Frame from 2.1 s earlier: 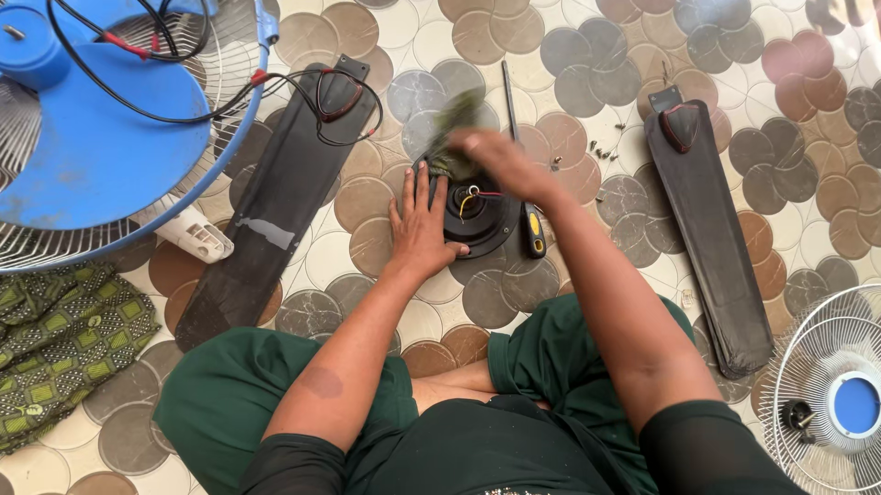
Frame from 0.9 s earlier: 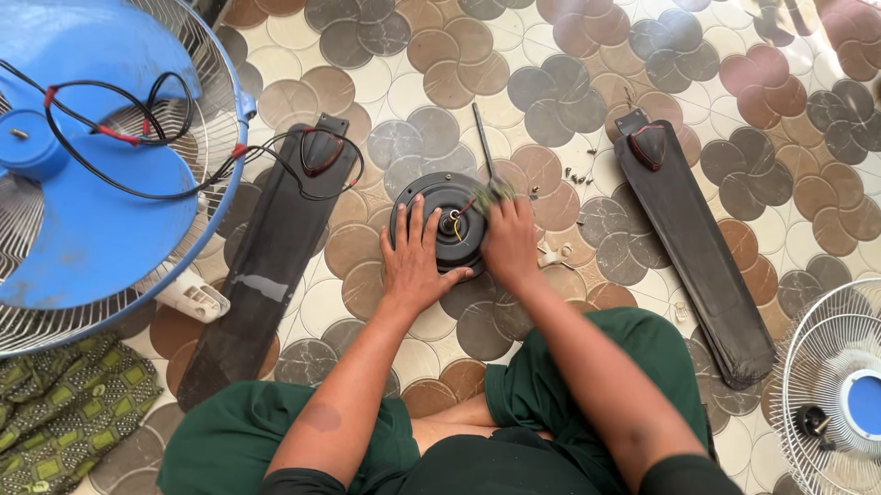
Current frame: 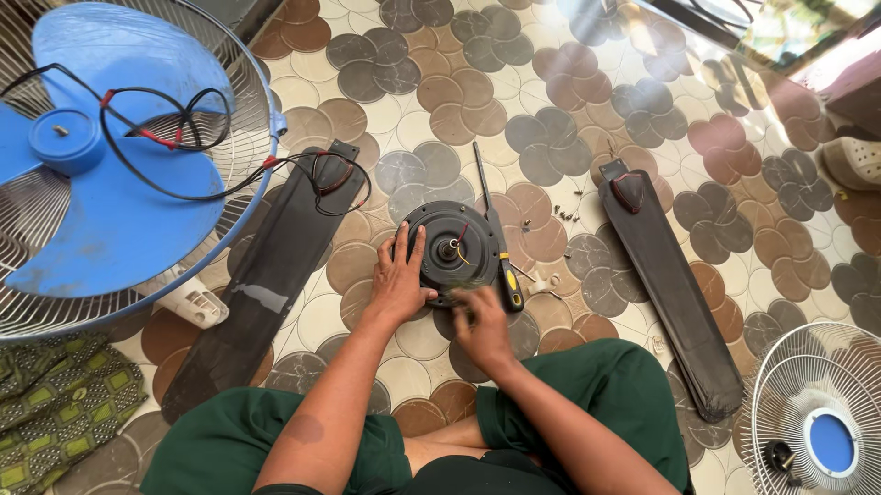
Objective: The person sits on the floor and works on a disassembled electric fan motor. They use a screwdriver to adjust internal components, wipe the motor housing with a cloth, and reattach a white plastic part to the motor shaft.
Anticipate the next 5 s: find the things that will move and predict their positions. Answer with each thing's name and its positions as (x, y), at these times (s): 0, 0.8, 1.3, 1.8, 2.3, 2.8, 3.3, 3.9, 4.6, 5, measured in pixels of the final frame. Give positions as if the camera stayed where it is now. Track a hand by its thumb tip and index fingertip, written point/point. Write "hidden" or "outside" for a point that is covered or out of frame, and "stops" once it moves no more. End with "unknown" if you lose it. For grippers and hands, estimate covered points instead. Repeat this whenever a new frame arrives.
round black fan motor housing: (446, 252) (445, 256) (451, 258) (447, 261) (457, 264) (439, 272) (423, 259) (416, 249) (424, 262) (418, 259)
small green patterned rag: (460, 296) (474, 255) (419, 274) (502, 286) (506, 278) (513, 251) (410, 230) (391, 261) (461, 272) (475, 293)
left hand: (435, 297)/(421, 228) (409, 267)/(397, 227) (420, 248)/(399, 234) (460, 265)/(435, 231) (450, 243)/(455, 247) (385, 257)/(402, 259) (378, 262)/(389, 263) (380, 257)/(396, 259) (387, 273)/(400, 256) (389, 270)/(399, 250)
right hand: (463, 304)/(462, 287) (457, 278)/(485, 242) (401, 318)/(390, 295) (509, 289)/(509, 272) (506, 266)/(509, 258) (527, 264)/(518, 242) (401, 304)/(395, 266) (394, 320)/(383, 282) (472, 261)/(450, 273) (479, 280)/(474, 289)

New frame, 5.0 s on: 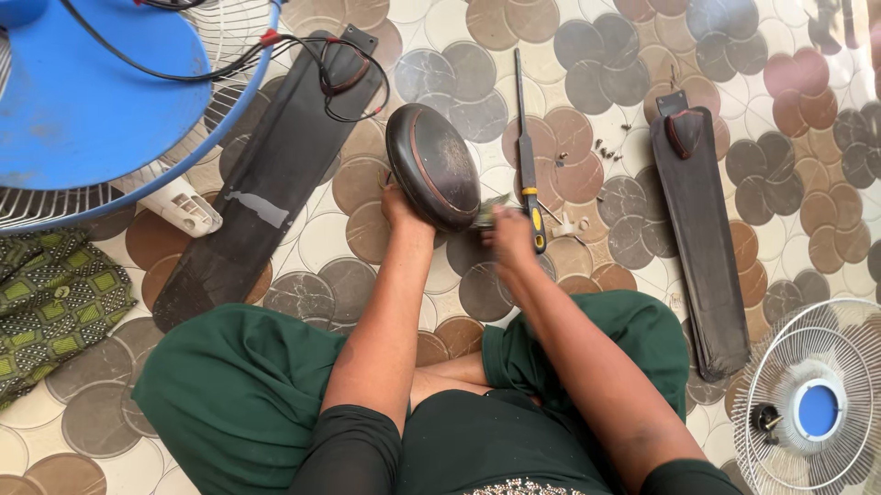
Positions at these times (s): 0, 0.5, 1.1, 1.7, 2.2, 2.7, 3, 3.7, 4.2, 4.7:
round black fan motor housing: (434, 166) (439, 162) (438, 168) (446, 176) (446, 161) (460, 183) (457, 160) (415, 147) (399, 142) (431, 162)
small green patterned rag: (490, 214) (470, 187) (480, 151) (476, 129) (443, 186) (499, 119) (483, 208) (475, 137) (470, 95) (573, 11)
left hand: (399, 174)/(413, 153) (394, 175)/(406, 166) (398, 163)/(417, 148) (406, 163)/(427, 157) (417, 169)/(430, 164) (421, 169)/(421, 171) (395, 149)/(414, 151) (335, 142)/(364, 144) (337, 143)/(365, 129) (358, 149)/(382, 153)
right hand: (497, 202)/(489, 211) (447, 222)/(476, 181) (471, 176)/(469, 158) (479, 140)/(476, 127) (447, 248)/(430, 211) (504, 130)/(491, 141) (491, 197)/(465, 197) (468, 217)/(438, 186) (463, 167)/(452, 154) (573, 61)/(563, 31)

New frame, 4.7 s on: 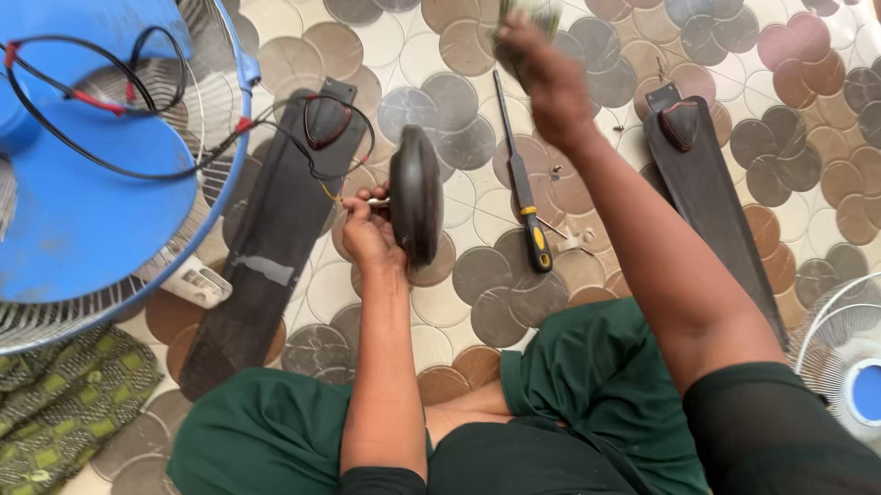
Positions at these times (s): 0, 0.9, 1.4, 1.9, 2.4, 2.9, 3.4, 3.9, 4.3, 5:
round black fan motor housing: (416, 197) (452, 243) (464, 215) (454, 216) (448, 203) (448, 205) (445, 211) (448, 219) (451, 225) (447, 215)
small green patterned rag: (523, 34) (500, 214) (511, 209) (441, 197) (414, 225) (390, 191) (486, 273) (501, 293) (428, 185) (498, 176)
left hand: (344, 197)/(367, 198) (468, 241)/(458, 218) (449, 278)/(403, 199) (440, 274)/(396, 189) (423, 241)/(379, 198) (350, 200)/(404, 202) (408, 219)/(391, 208) (447, 251)/(384, 192) (468, 280)/(440, 200) (468, 279)/(439, 200)
right hand: (534, 80)/(517, 55) (517, 189)/(505, 181) (510, 226)/(509, 204) (472, 205)/(444, 203) (419, 256)/(407, 236) (388, 239)/(381, 200) (507, 266)/(496, 253) (511, 274)/(505, 265) (441, 187)/(424, 173) (507, 178)/(504, 175)

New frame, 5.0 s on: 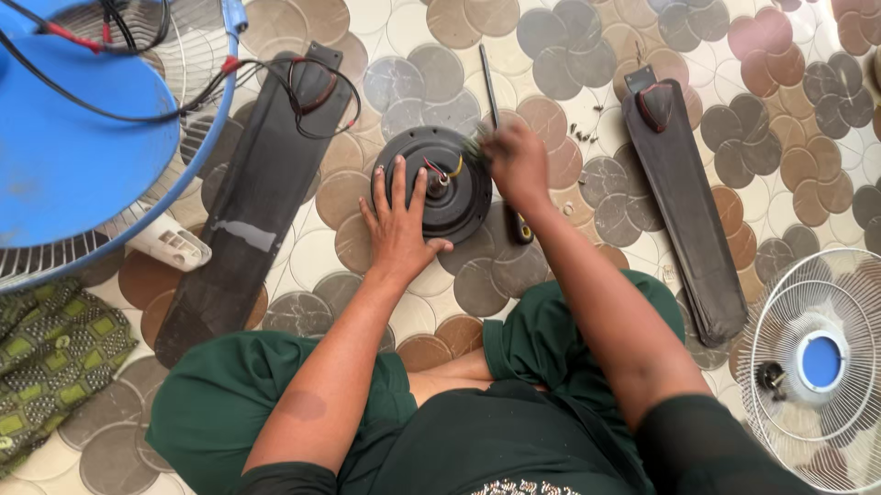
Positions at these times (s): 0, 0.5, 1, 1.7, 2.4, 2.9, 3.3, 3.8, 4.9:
small green patterned rag: (480, 146) (480, 165) (485, 279) (501, 272) (501, 272) (501, 272) (487, 276) (487, 228) (462, 230)
white plastic connector part: (553, 211) (553, 211) (553, 211) (493, 200) (477, 219) (475, 226) (433, 207) (444, 193) (454, 198)
left hand: (451, 250)/(422, 170) (456, 248)/(423, 172) (452, 243)/(426, 174) (476, 222)/(448, 176) (473, 238)/(457, 230) (462, 218)/(461, 236) (436, 203)/(432, 196) (433, 200)/(430, 164) (455, 211)/(451, 170)
right hand: (490, 150)/(487, 146) (479, 177)/(477, 172) (474, 261)/(489, 256) (517, 220)/(516, 210) (497, 240)/(489, 209) (491, 229)/(480, 214) (494, 289)/(508, 246) (503, 242)/(478, 225) (479, 235)/(467, 224)

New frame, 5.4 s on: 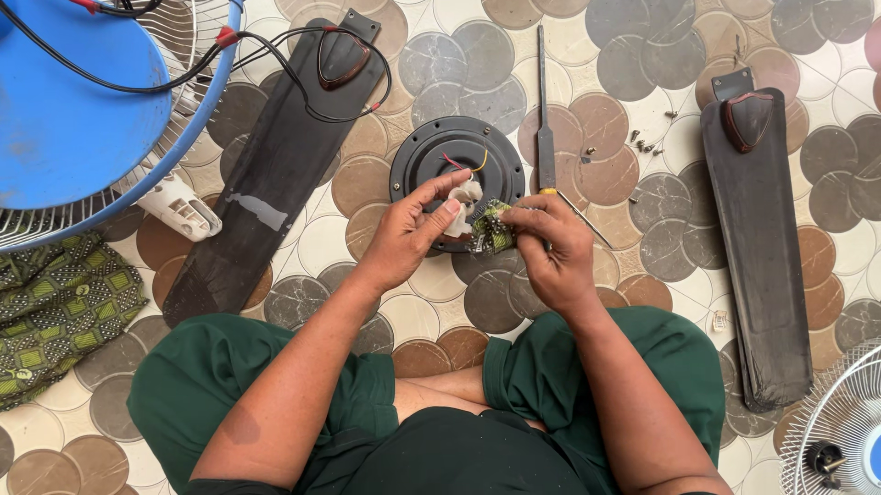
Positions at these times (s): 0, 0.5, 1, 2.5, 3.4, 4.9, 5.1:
small green patterned rag: (491, 228) (489, 226) (505, 206) (498, 216) (494, 221) (467, 257) (458, 248)
white plastic connector part: (463, 203) (470, 207) (464, 191) (473, 241) (464, 200) (459, 207) (459, 205)
left hand: (456, 206)/(467, 174) (467, 222)/(476, 183) (463, 220)/(462, 160) (460, 242)/(471, 234) (449, 211)/(463, 201) (454, 234)/(448, 192) (445, 237)/(447, 186)
right hand: (517, 230)/(504, 215) (483, 252)/(468, 226) (520, 231)/(502, 220) (500, 243)/(481, 220) (499, 229)/(511, 219) (474, 248)/(462, 218) (466, 258)/(468, 218)

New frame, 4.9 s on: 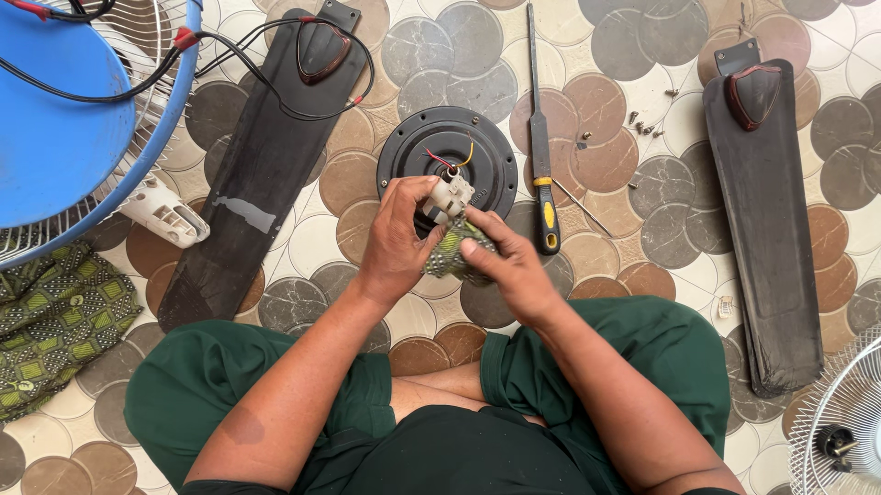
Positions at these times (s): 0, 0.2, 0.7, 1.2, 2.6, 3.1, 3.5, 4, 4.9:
small green patterned rag: (458, 250) (449, 242) (459, 246) (525, 194) (487, 204) (528, 193) (482, 192) (522, 188) (590, 203)
white plastic connector part: (449, 199) (449, 196) (451, 197) (403, 178) (463, 211) (438, 201) (452, 205) (445, 209) (458, 222)
left hand: (445, 226)/(435, 184) (436, 230)/(435, 177) (445, 226)/(435, 179) (390, 183)/(401, 151) (441, 207)/(458, 196) (416, 189)/(442, 180) (432, 197)/(460, 188) (425, 196)/(459, 191) (471, 249)/(464, 202)
right hand: (465, 241)/(453, 209) (458, 252)/(458, 210) (463, 244)/(456, 211) (529, 209)/(522, 188) (501, 212)/(499, 198) (538, 175)/(537, 160) (489, 222)/(476, 206) (518, 208)/(514, 196) (479, 236)/(483, 203)

